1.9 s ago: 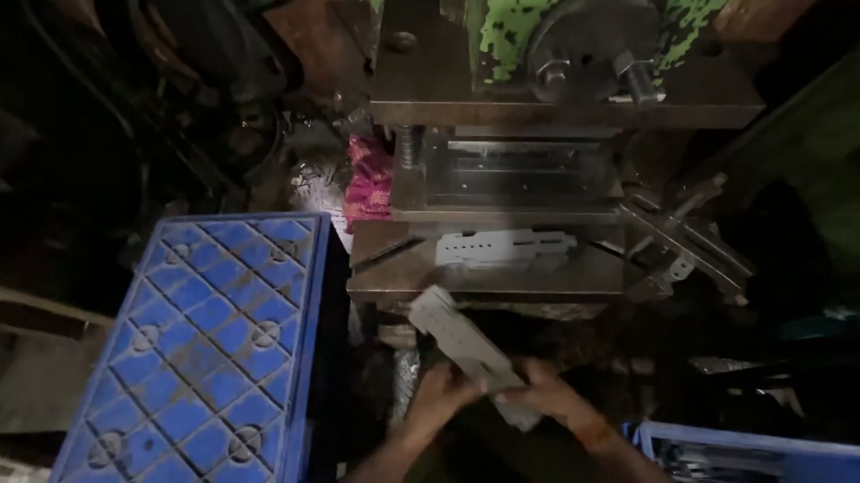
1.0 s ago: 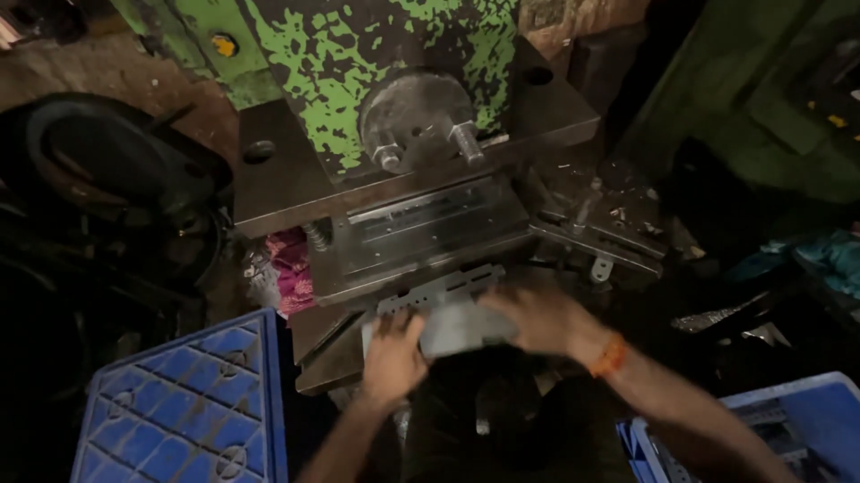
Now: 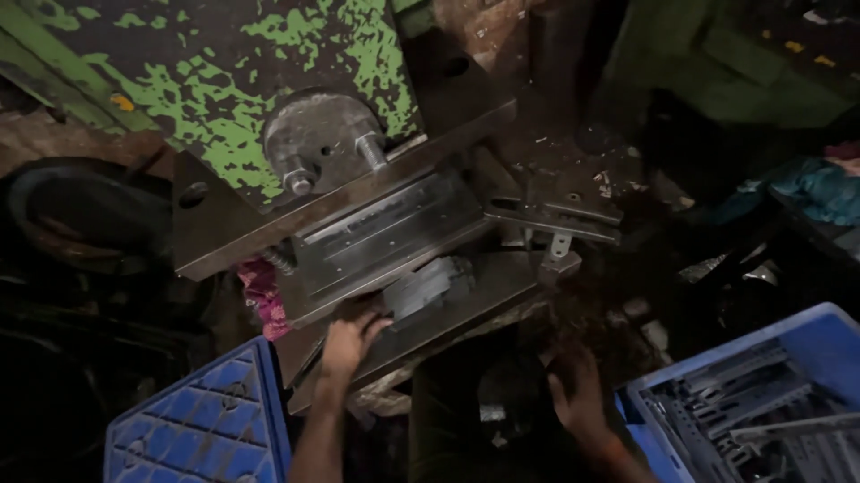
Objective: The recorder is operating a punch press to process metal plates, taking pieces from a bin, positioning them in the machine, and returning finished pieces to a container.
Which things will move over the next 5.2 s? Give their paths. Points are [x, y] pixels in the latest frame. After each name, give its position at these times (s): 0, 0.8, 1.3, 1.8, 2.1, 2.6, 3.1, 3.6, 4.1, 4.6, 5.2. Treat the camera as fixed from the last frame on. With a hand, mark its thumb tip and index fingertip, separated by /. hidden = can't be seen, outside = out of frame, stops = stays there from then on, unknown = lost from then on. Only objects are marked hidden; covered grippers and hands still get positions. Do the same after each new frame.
perforated metal plate: hidden [393, 209] [374, 213] [377, 214] [379, 214] [600, 323] [629, 408] [603, 326] [531, 301] [464, 278] [634, 389]
perforated metal plate: hidden hidden hidden hidden [369, 296] [382, 221] [384, 216] [384, 216] [384, 216] [524, 296] [663, 377]
perforated metal plate: hidden hidden hidden hidden hidden hidden hidden hidden hidden [356, 288] [387, 209]
left hand: [389, 326]/[378, 308] [376, 244]/[373, 236] [384, 318]/[370, 288] [363, 314]/[364, 301] [367, 326]/[369, 318] [369, 248]/[373, 226] [377, 317]/[377, 289] [359, 329]/[356, 325] [349, 331]/[353, 315] [358, 323]/[356, 299] [380, 299]/[363, 280]
right hand: [551, 374]/[560, 348] [558, 389]/[570, 374] [557, 387]/[572, 374] [499, 305]/[506, 291] [376, 253]/[379, 210] [611, 329]/[603, 324] [633, 383]/[615, 383] [578, 340]/[580, 343] [434, 276]/[415, 252] [477, 289]/[471, 273] [644, 409]/[642, 397]

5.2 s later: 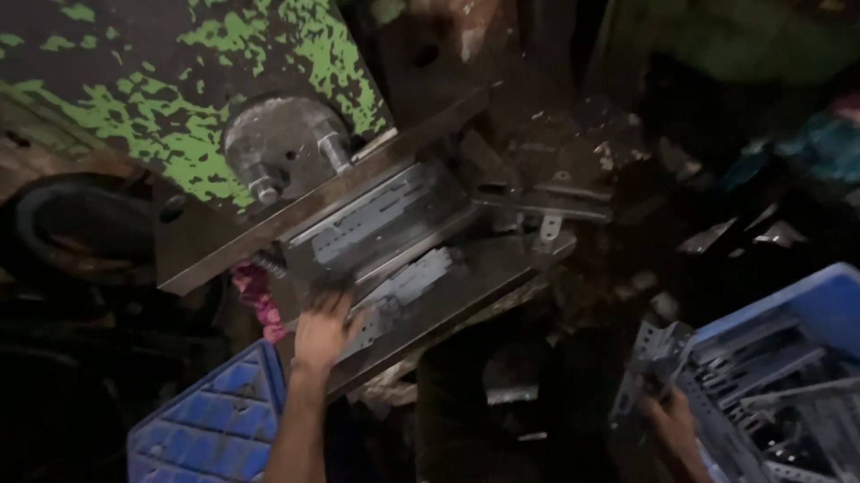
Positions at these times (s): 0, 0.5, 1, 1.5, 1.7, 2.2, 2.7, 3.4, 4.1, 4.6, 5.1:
perforated metal plate: [634, 376] [608, 361] [406, 274] [461, 277] [592, 319] [592, 390] [578, 333] [374, 259] [721, 381] outside hidden
perforated metal plate: [662, 362] [634, 348] [632, 334] [631, 317] [630, 310] [614, 318] [599, 325] hidden hidden hidden hidden
perforated metal plate: hidden hidden [330, 317] [346, 288] [361, 229] [368, 217] [365, 223] [360, 231] hidden hidden hidden
perforated metal plate: hidden hidden hidden hidden hidden hidden hidden [341, 327] [365, 216] hidden hidden
left hand: [368, 311]/[350, 293] [336, 362]/[325, 336] [324, 355]/[329, 337] [344, 340]/[338, 310] [361, 250]/[360, 220] [368, 310]/[356, 287] [317, 356]/[326, 329] [342, 352]/[346, 322] [379, 241]/[377, 230] [335, 363]/[339, 340] unknown
right hand: [644, 396]/[642, 383] [613, 369]/[614, 363] [419, 272]/[410, 255] [465, 299]/[459, 259] [595, 331]/[592, 295] [602, 381]/[580, 377] [558, 351]/[568, 342] [398, 263]/[385, 244] [744, 429]/[764, 395] outside [553, 416]/[550, 365]

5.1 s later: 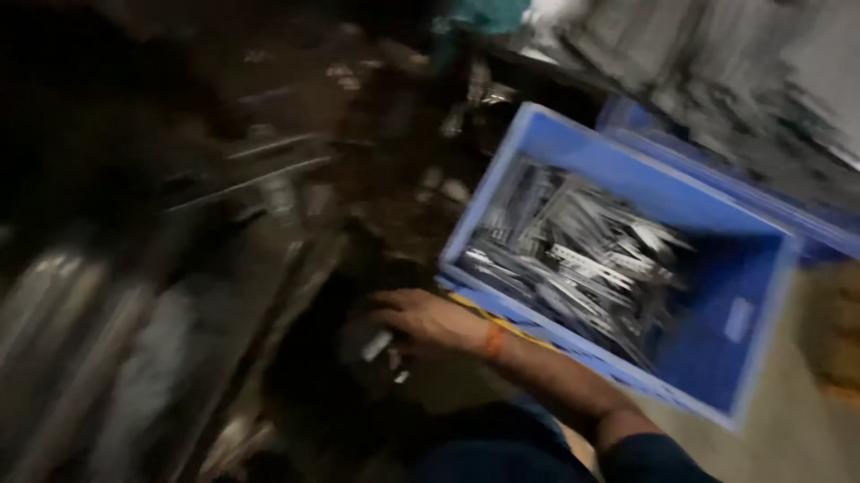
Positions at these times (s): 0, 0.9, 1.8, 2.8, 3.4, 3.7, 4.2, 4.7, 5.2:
perforated metal plate: hidden [146, 313] [442, 261] [78, 356] [433, 245] [429, 265] [406, 267] [139, 342] [238, 306]
perforated metal plate: hidden [69, 407] [60, 278] [60, 297] [455, 230] [452, 251] [431, 244] hidden hidden
perforated metal plate: hidden hidden hidden hidden [38, 295] [57, 285] [57, 285] [57, 285] hidden
perforated metal plate: hidden hidden hidden hidden hidden hidden hidden [128, 433] [110, 382]
right hand: [397, 357]/[373, 318] [198, 313]/[195, 292] [434, 252]/[429, 268] [67, 329]/[35, 317] [440, 254]/[437, 255] [438, 270]/[435, 271] [411, 262]/[405, 261] [177, 320]/[149, 306] [270, 307]/[250, 289]

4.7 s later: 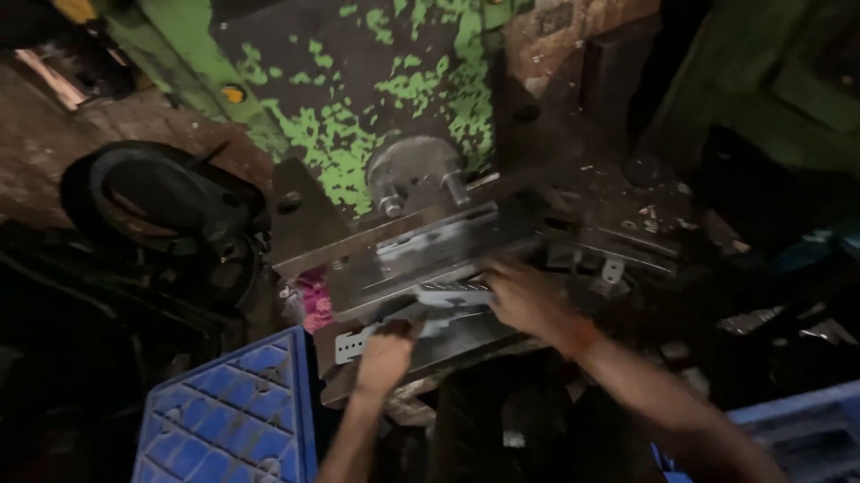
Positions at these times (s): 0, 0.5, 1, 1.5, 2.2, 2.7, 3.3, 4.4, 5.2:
perforated metal plate: [464, 291] [519, 318] [702, 471] [678, 417] [438, 280] [577, 355] [654, 438] [445, 285] [529, 192]
perforated metal plate: [383, 333] [403, 298] [433, 234] [430, 238] [431, 233] hidden hidden hidden hidden
perforated metal plate: hidden hidden hidden hidden [408, 320] [433, 262] [439, 234] [434, 236] hidden
left hand: [402, 343]/[417, 315] [404, 329]/[411, 301] [453, 267]/[441, 252] [375, 347]/[372, 331] [416, 341]/[425, 314] [414, 293]/[418, 267] [451, 316]/[435, 304] [445, 328]/[429, 324] unknown
right hand: [491, 297]/[484, 277] [537, 337]/[536, 315] [724, 461]/[698, 443] [655, 412]/[658, 408] [462, 283]/[455, 265] [598, 378]/[606, 349] [664, 476]/[674, 451] [477, 290]/[465, 263] [522, 244]/[541, 212]

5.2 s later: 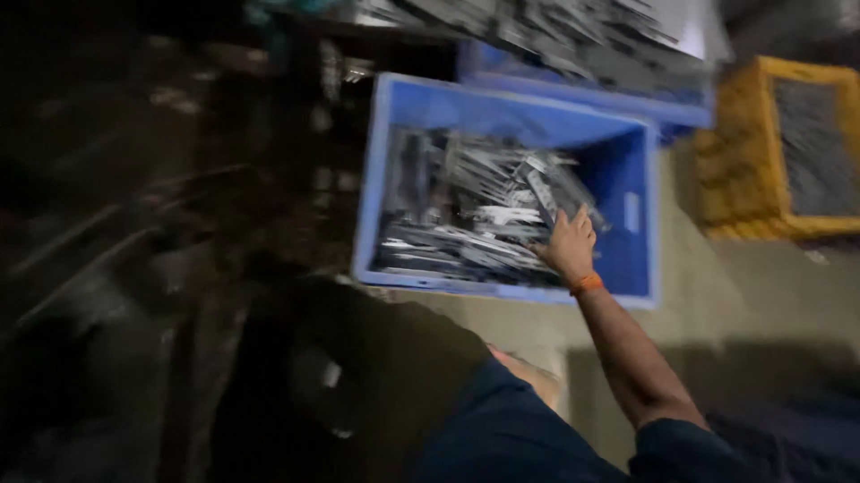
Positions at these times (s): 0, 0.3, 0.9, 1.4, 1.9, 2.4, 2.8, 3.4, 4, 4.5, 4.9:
perforated metal plate: hidden hidden [373, 313] [437, 230] [439, 227] [439, 227] [439, 227] [624, 414] [621, 458] [629, 380] [427, 291]
perforated metal plate: hidden hidden hidden hidden hidden hidden [416, 308] [438, 235] [445, 221] [439, 230] [435, 237]
right hand: [531, 249]/[554, 218] [478, 357]/[496, 319] [574, 472]/[590, 445] [577, 467]/[591, 443] [582, 461]/[591, 445] [577, 384]/[582, 367] [454, 281]/[459, 252] [648, 411]/[630, 408] [639, 440]/[615, 438] [600, 388]/[605, 386] [458, 278]/[448, 258]

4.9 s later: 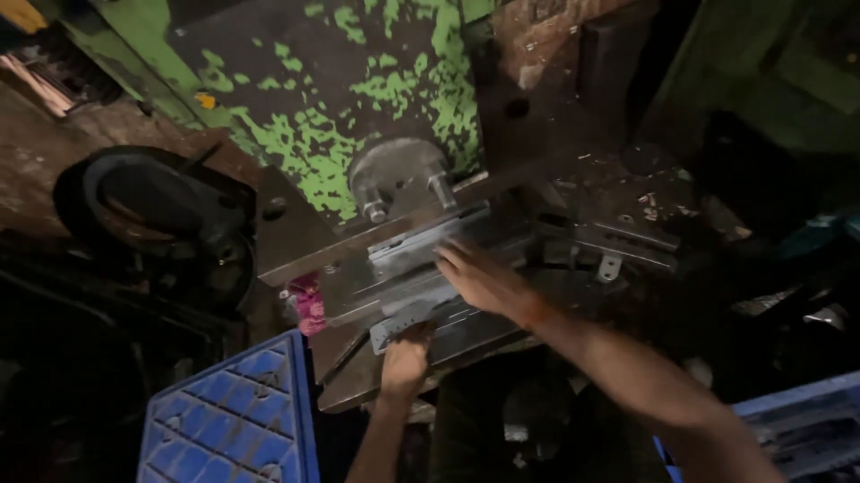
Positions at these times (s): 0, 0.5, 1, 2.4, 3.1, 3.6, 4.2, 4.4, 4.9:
perforated metal plate: [427, 291] [600, 314] [598, 418] [413, 292] [655, 454] [641, 412] [457, 305] [422, 275] [607, 367]
perforated metal plate: [427, 240] [629, 313] [618, 430] hidden hidden hidden hidden hidden hidden
perforated metal plate: [410, 326] [430, 253] [418, 238] [418, 251] hidden hidden hidden hidden hidden
perforated metal plate: hidden hidden hidden [407, 330] [436, 233] [427, 240] [427, 240] [423, 234] hidden
perforated metal plate: hidden hidden hidden hidden hidden hidden [397, 320] [409, 321] [419, 247]
left hand: [425, 344]/[432, 323] [412, 287]/[415, 264] [442, 293]/[433, 266] [414, 360]/[416, 354] [448, 272]/[437, 248] [408, 333]/[400, 316] [407, 351]/[412, 321] [418, 345]/[426, 322] [415, 268]/[416, 257]
right hand: [452, 276]/[441, 258] [596, 329]/[600, 316] [618, 416]/[598, 413] [440, 299]/[440, 284] [682, 454]/[653, 435] [628, 406]/[631, 400] [489, 309]/[481, 276] [446, 276]/[438, 261] [621, 403]/[637, 384]

